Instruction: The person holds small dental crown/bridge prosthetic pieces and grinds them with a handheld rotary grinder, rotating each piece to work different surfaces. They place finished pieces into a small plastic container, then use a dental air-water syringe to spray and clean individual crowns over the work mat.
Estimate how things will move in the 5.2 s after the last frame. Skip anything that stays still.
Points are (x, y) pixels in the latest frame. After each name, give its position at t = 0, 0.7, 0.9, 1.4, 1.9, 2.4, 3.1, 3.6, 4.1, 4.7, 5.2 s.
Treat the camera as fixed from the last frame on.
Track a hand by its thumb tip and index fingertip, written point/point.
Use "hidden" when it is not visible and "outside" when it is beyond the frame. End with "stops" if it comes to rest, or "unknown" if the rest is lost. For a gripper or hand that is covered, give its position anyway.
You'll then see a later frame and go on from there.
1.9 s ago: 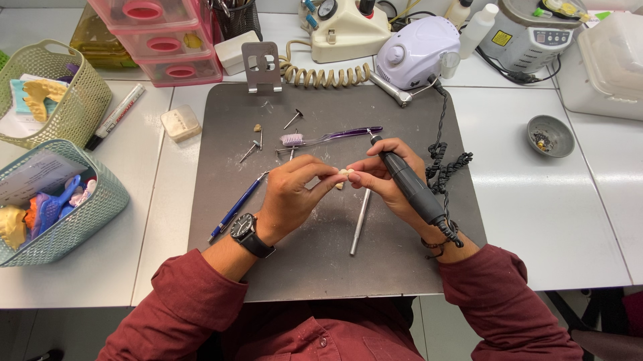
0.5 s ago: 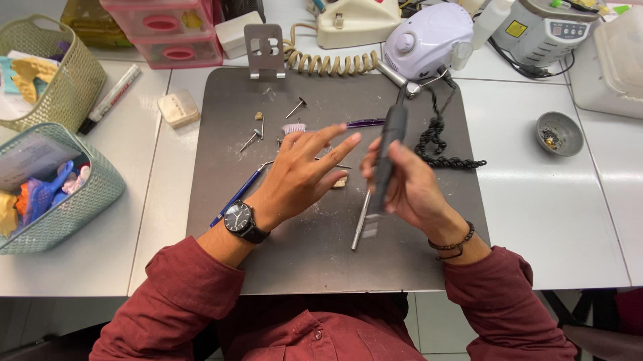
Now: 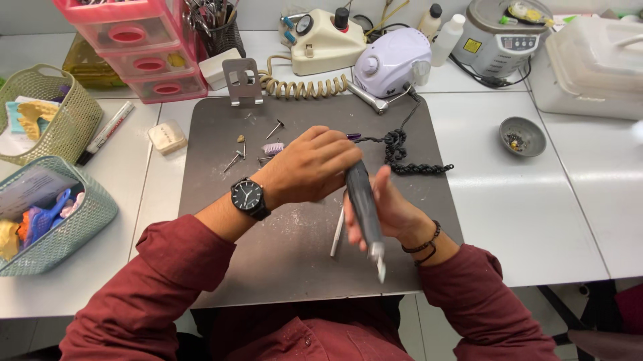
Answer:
black handheld rotary grinder: (363, 201) (353, 156) (394, 192) (417, 237) (371, 195) (339, 179) (350, 137) (352, 128) (356, 124) (348, 144) (334, 142)
long dental bridge: (312, 196) (312, 196) (312, 196) (312, 196) (312, 196) (312, 196) (312, 196) (312, 196) (312, 196) (312, 196) (316, 178)
small clear plastic box of crowns: (167, 137) (167, 137) (167, 137) (167, 137) (167, 137) (167, 137) (167, 137) (167, 137) (167, 137) (233, 167) (276, 212)
pointed grinding bur: (381, 271) (334, 91) (366, 143) (443, 265) (367, 157) (300, 151) (282, 187) stops
left hand: (347, 176)/(356, 157) (386, 153)/(375, 143) (427, 193)/(403, 190) (429, 219)/(420, 217) (404, 224)/(402, 228) (295, 162)/(307, 151) (212, 129)/(200, 118) (218, 149)/(162, 99) (184, 135)/(156, 103) (237, 179)/(232, 141) (275, 236)/(282, 189)
right hand: (384, 179)/(350, 210) (345, 169)/(357, 142) (354, 174)/(349, 160) (368, 177)/(370, 158) (341, 230)/(341, 207) (334, 189)/(346, 187) (347, 148)/(360, 149) (355, 142)/(359, 146) (358, 140)/(359, 143) (349, 159)/(359, 137) (316, 176)/(312, 169)

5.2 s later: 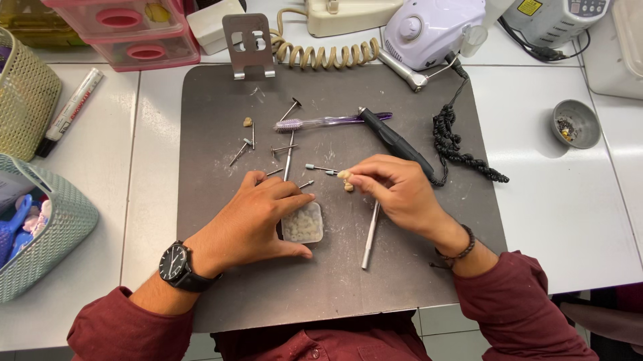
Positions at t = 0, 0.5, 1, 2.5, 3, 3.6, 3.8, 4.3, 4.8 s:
black handheld rotary grinder: (399, 146) (399, 146) (399, 146) (399, 146) (399, 146) (399, 146) (398, 148) (398, 150) (426, 130)
long dental bridge: (345, 175) (335, 191) hidden hidden (315, 171) (241, 116) (228, 120) stops
short dental bridge: (349, 187) (349, 187) hidden hidden (311, 193) (235, 163) (203, 150) stops
small clear plastic box of crowns: (301, 223) (303, 224) (312, 222) (297, 258) (293, 262) (295, 263) (296, 263) (303, 252) (309, 224)
left hand: (307, 258)/(312, 199) (304, 258)/(313, 199) (316, 249)/(317, 208) (278, 240)/(312, 214) (274, 241)/(309, 215) (279, 240)/(315, 216) (279, 239)/(314, 213) (285, 227)/(312, 200) (289, 201)/(298, 158)
right hand: (354, 181)/(347, 171) (356, 191)/(349, 175) (326, 242)/(322, 200) (317, 209)/(312, 198) (304, 189)/(302, 181) (224, 129)/(216, 123) (231, 119)/(219, 102) (392, 169)/(396, 130) (348, 260)/(334, 220)

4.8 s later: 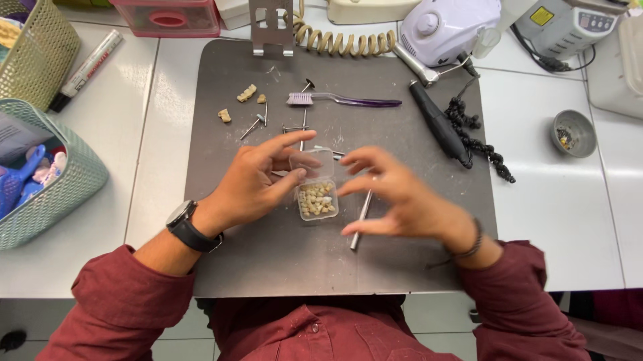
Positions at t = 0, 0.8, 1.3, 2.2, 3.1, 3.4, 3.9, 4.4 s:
small clear plastic box of crowns: (316, 199) (319, 196) (322, 193) (333, 203) (338, 208) (338, 203) (344, 197) (344, 193)
left hand: (301, 173)/(313, 132) (300, 156)/(313, 160) (300, 156)/(312, 160) (315, 171)/(325, 178) (313, 170)/(325, 177) (316, 171)/(324, 184) (323, 174)/(330, 175) (313, 166)/(326, 173)
right hand: (352, 234)/(343, 193) (337, 219)/(331, 184) (337, 220)/(335, 185) (340, 203)/(334, 189) (344, 207)/(339, 191) (341, 210)/(331, 193) (339, 194)/(342, 185) (364, 184)/(371, 172)

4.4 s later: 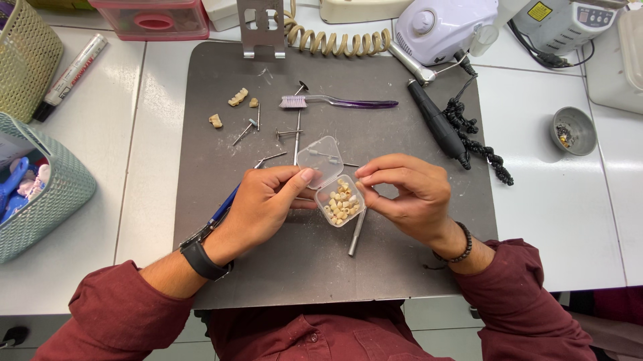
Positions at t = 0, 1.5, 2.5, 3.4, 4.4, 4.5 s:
small clear plastic box of crowns: (340, 201) (332, 201) (204, 146) hidden hidden hidden
single dental crown: (359, 182) (365, 199) (355, 239) (326, 195) (313, 188) (313, 188)
left hand: (307, 174)/(320, 180) (329, 233)/(333, 196) (238, 145)/(203, 106) (233, 122)/(222, 137) (263, 117)/(258, 131) (261, 124)/(255, 135)
right hand: (360, 191)/(367, 179) (369, 205)/(375, 164) (364, 242)/(364, 209) (336, 206)/(330, 198) (414, 130)/(423, 117) (414, 128)/(424, 116)

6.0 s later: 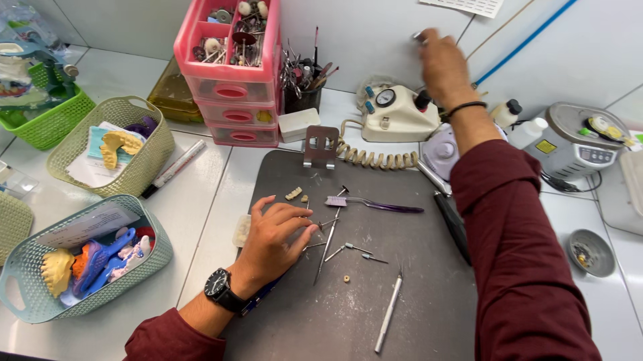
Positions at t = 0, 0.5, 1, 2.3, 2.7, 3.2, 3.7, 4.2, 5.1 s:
silver dental handpiece with gray hose: (422, 40) (517, 99) outside (497, 254) (490, 257) (495, 252) (506, 256) (519, 258) (474, 246)
left hand: (312, 231)/(309, 227) (314, 232)/(312, 228) (307, 232)/(305, 229) (319, 235)/(315, 234) (333, 221)/(323, 224) (313, 227)/(307, 230) (328, 223)/(317, 227) (302, 213)/(286, 226) (301, 215)/(287, 228)

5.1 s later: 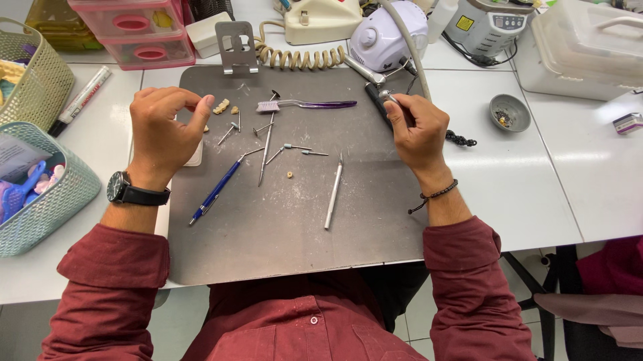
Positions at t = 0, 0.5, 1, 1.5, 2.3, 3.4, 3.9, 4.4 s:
silver dental handpiece with gray hose: (388, 97) (387, 107) (380, 125) (377, 128) (381, 133) (348, 104) (430, 141) hidden
left hand: (212, 95)/(201, 113) (218, 103)/(208, 118) (234, 114)/(227, 121) (239, 123)/(232, 126) (238, 124)/(231, 127) (329, 121)/(336, 99) (290, 165)/(295, 144) (288, 171)/(289, 166)
right hand: (386, 100)/(391, 99) (390, 112)/(381, 117) (384, 126)/(378, 131) (382, 127)/(376, 130) (387, 124)/(379, 138) (378, 108)/(361, 124) (467, 119)/(437, 135) (492, 170)/(502, 151)

